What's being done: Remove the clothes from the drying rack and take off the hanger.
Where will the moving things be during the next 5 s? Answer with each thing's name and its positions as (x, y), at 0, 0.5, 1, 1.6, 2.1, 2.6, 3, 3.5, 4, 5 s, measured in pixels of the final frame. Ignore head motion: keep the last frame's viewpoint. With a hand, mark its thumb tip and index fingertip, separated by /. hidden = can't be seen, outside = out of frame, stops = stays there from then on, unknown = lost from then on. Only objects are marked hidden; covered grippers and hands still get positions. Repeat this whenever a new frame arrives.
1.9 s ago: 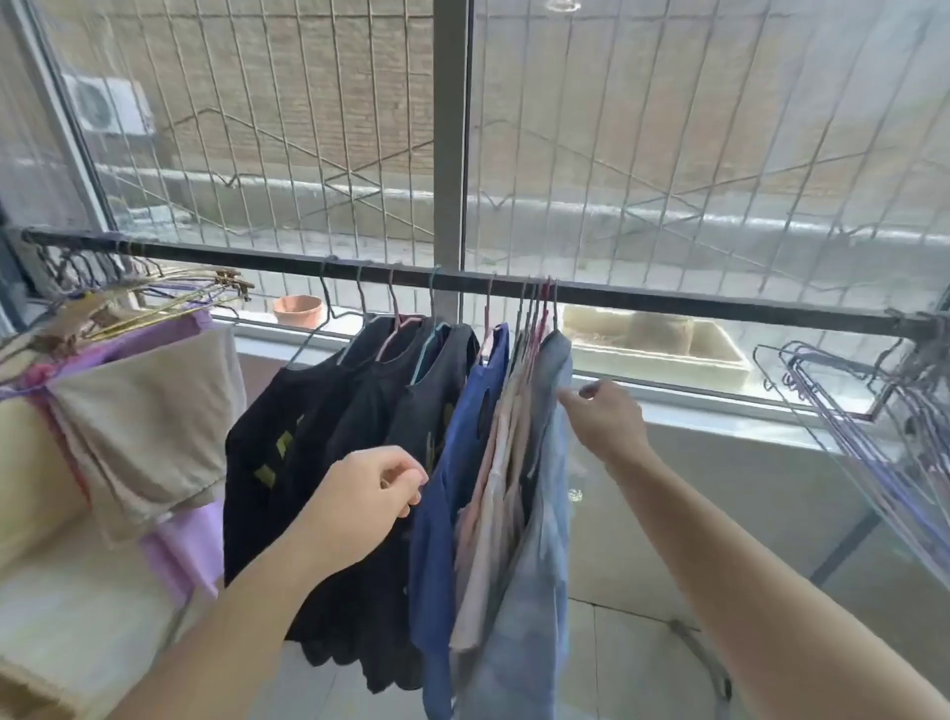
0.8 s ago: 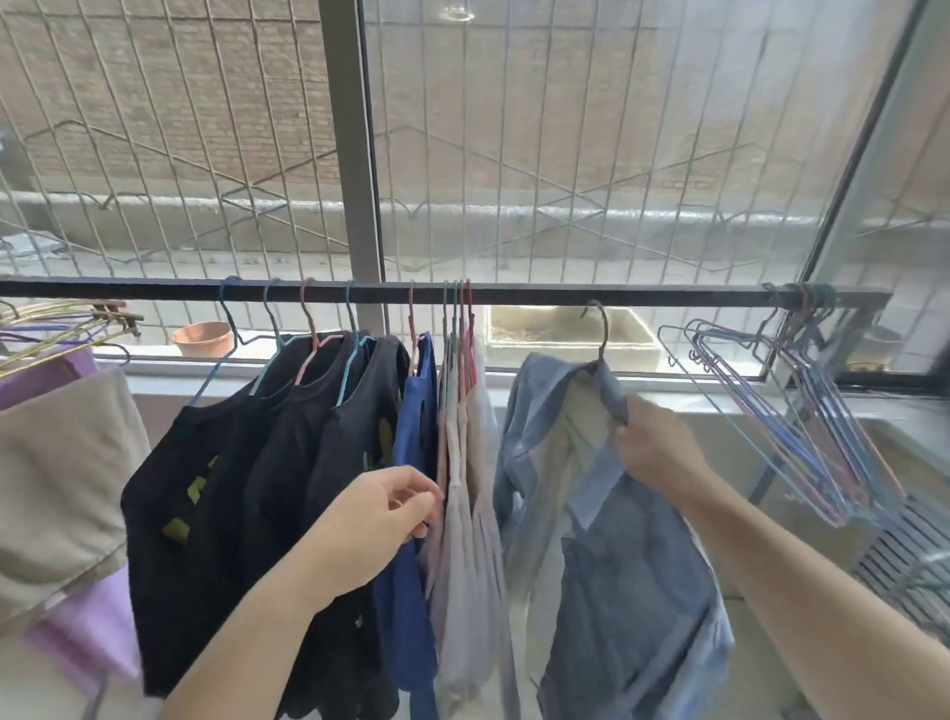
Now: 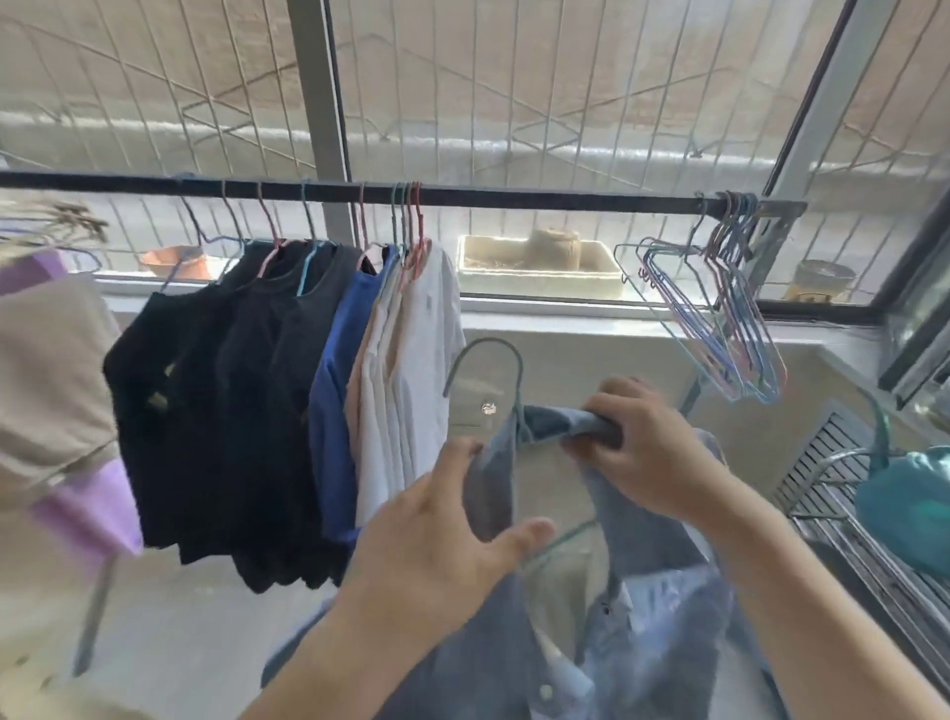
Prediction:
right hand: (566, 437)/(586, 439) outside unknown

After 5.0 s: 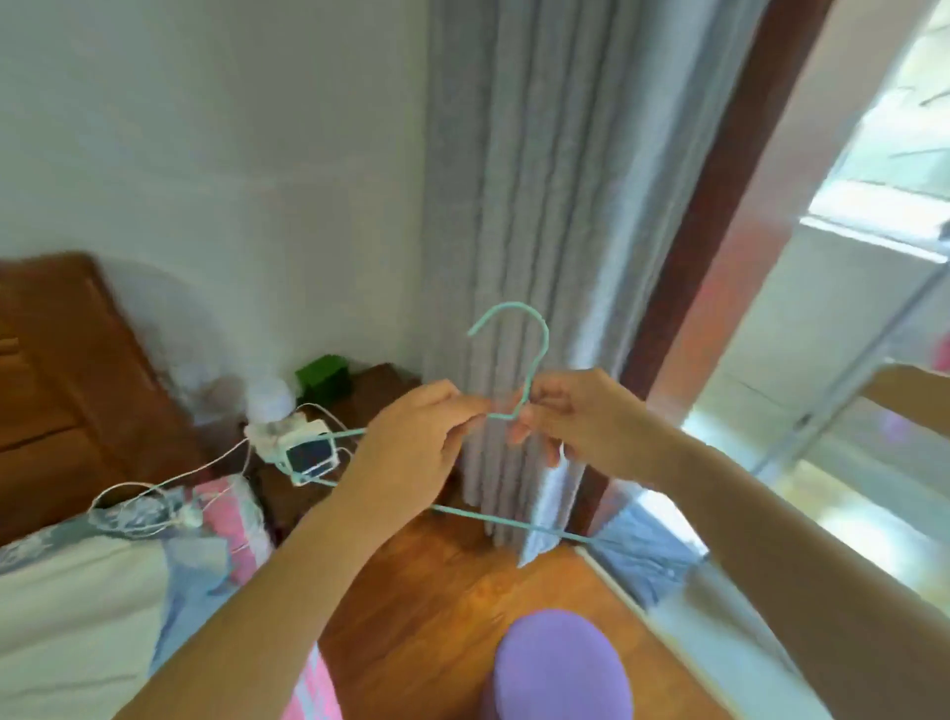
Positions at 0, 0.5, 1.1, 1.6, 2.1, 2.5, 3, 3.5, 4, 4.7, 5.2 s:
teal wire hanger: (482, 460) outside outside outside outside outside stops
left hand: (473, 413)/(491, 404) outside outside outside outside outside outside outside outside outside outside
right hand: (527, 418)/(521, 426) outside unknown

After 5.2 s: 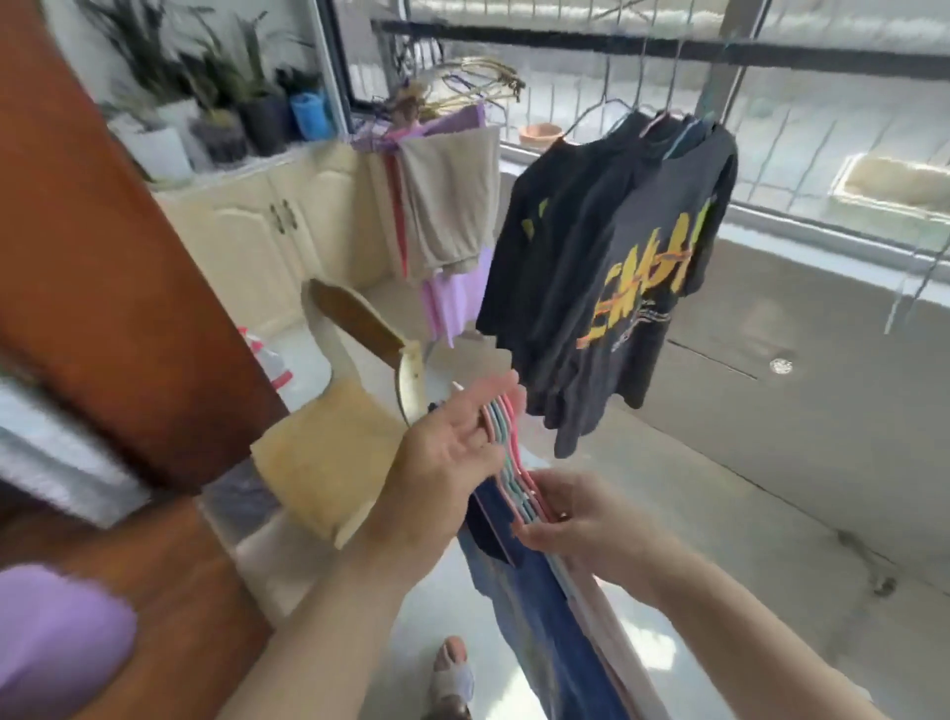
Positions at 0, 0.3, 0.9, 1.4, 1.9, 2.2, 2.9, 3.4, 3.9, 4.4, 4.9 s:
bunch of pink and teal hangers: (512, 460) outside hidden hidden hidden hidden hidden outside hidden outside outside
white T-shirt with small logo: (623, 653) outside outside outside outside outside outside outside outside outside outside
dusty pink T-shirt: (601, 646) outside hidden hidden hidden hidden hidden hidden outside hidden hidden
royal blue printed T-shirt: (542, 616) outside outside hidden outside outside outside outside outside outside outside
left hand: (498, 445)/(522, 378) outside unknown
right hand: (522, 535)/(507, 507) (284, 682)/(263, 660) outside unknown

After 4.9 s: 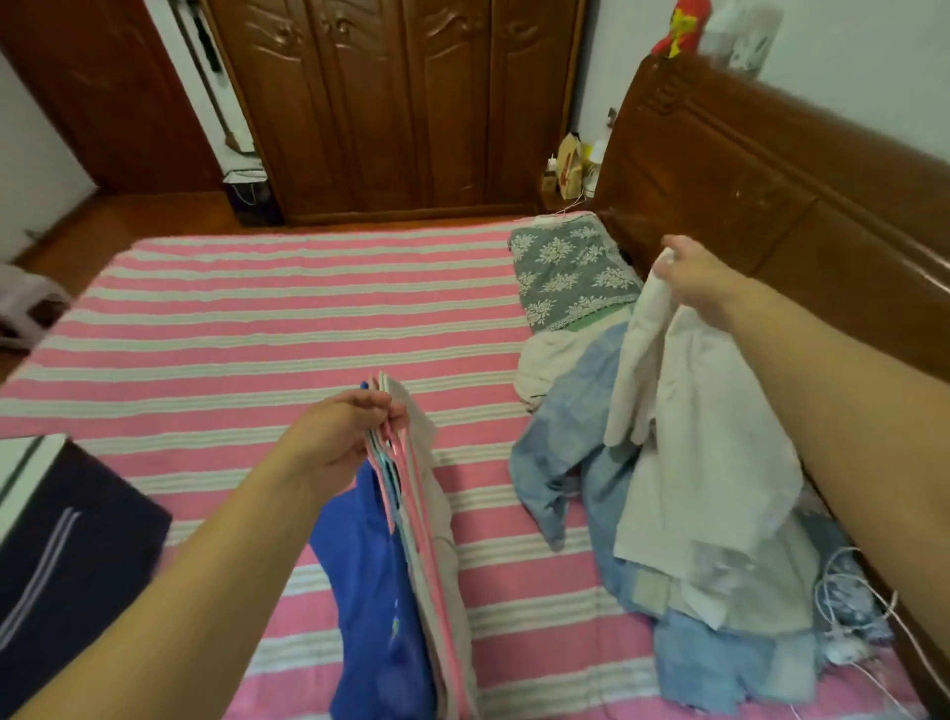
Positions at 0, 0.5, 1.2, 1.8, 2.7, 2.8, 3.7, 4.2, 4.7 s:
bunch of pink and teal hangers: (401, 475) (381, 515) (360, 542) (364, 552) (355, 549) (374, 575) (253, 637) (251, 624) (353, 533)
white T-shirt with small logo: (705, 430) (627, 411) stops
white T-shirt with cartoon print: (441, 549) (425, 556) (417, 550) (415, 551) (494, 617) (485, 608) (383, 639) (537, 559) (695, 543)
plain white T-shirt: hidden hidden hidden hidden hidden hidden outside (296, 673) (379, 627)
dusty pink T-shirt: hidden hidden hidden hidden hidden hidden (423, 482) (398, 485) (429, 444)
royal blue printed T-shirt: (371, 594) (384, 673) (374, 716) (373, 717) (378, 690) (359, 698) outside outside (294, 594)
left hand: (376, 424)/(390, 406) (344, 459)/(354, 438) (325, 498)/(332, 466) (317, 494)/(322, 464) (278, 469)/(295, 451) (289, 470)/(308, 449) (277, 517)/(296, 497) (250, 507)/(259, 506) (371, 453)/(376, 460)
right hand: (653, 269)/(656, 244) (486, 605)/(468, 601) (419, 615)/(407, 607) (413, 627)/(389, 593) (574, 672)/(567, 688) (554, 638)/(550, 643) (337, 552)/(327, 551) (663, 531)/(660, 548) outside

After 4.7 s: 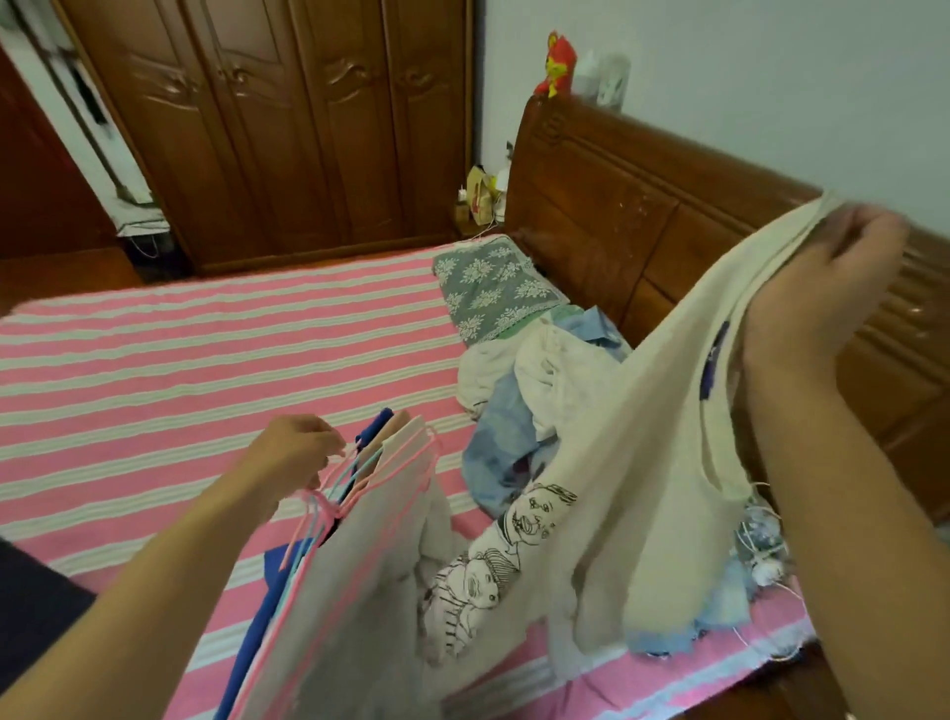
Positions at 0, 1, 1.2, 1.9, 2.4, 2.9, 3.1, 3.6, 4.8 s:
bunch of pink and teal hangers: (327, 527) (350, 473) (354, 457) (323, 501) (305, 532) (295, 539) (312, 566) (220, 612) (353, 521)
white T-shirt with cartoon print: (631, 490) (649, 459) stops
plain white T-shirt: (364, 609) (410, 523) (434, 623) outside (494, 631) (417, 594) (419, 629) (342, 631) (792, 498)
dusty pink T-shirt: (389, 434) hidden hidden (458, 687) (428, 621) (409, 632) (401, 637) (273, 705) (386, 549)
royal blue printed T-shirt: (275, 594) (350, 599) (368, 615) (364, 695) (364, 680) (361, 689) (352, 696) outside (322, 615)
left hand: (334, 449)/(340, 455) (324, 410)/(337, 392) (341, 407)/(347, 388) (304, 453)/(309, 437) (212, 495)/(216, 475) (190, 480)/(182, 461) (180, 476)/(159, 461) (166, 440)/(180, 433) (323, 429)/(329, 440)
right hand: (852, 205)/(824, 213) (404, 535)/(395, 549) (384, 504)/(383, 509) (378, 524)/(387, 535) (535, 613)/(545, 639) (468, 658)/(466, 664) (474, 653)/(476, 658) (454, 496)/(436, 470) (720, 167)/(701, 171)

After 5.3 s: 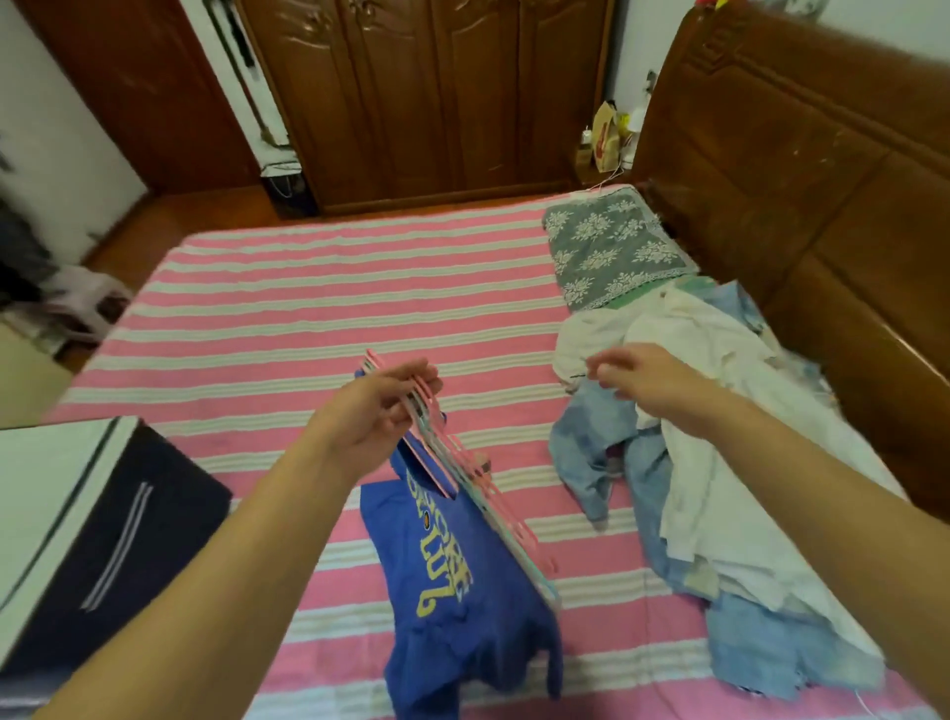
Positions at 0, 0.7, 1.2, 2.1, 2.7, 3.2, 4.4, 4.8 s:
bunch of pink and teal hangers: (453, 460) (410, 473) (412, 462) (401, 452) (322, 525) (281, 613) (259, 586) (384, 543)
dusty pink T-shirt: (482, 490) (463, 545) (504, 555) (593, 582) (382, 567) (363, 616) (560, 578) (887, 534)
royal blue printed T-shirt: (453, 594) (446, 660) (458, 666) (456, 621) (322, 698) (251, 717) (284, 664) (373, 626)
left hand: (409, 397)/(430, 374) (374, 424)/(388, 372) (376, 377)/(366, 328) (303, 378)/(290, 351) (233, 378)/(249, 357) (271, 468)/(296, 475) (245, 438)/(273, 440) (397, 388)/(409, 373)
right hand: (599, 374)/(586, 369) (476, 547)/(471, 551) (533, 515)/(529, 525) (663, 595)/(654, 600) (550, 481)/(530, 467) (455, 438)/(421, 446) (699, 480)/(693, 492) outside

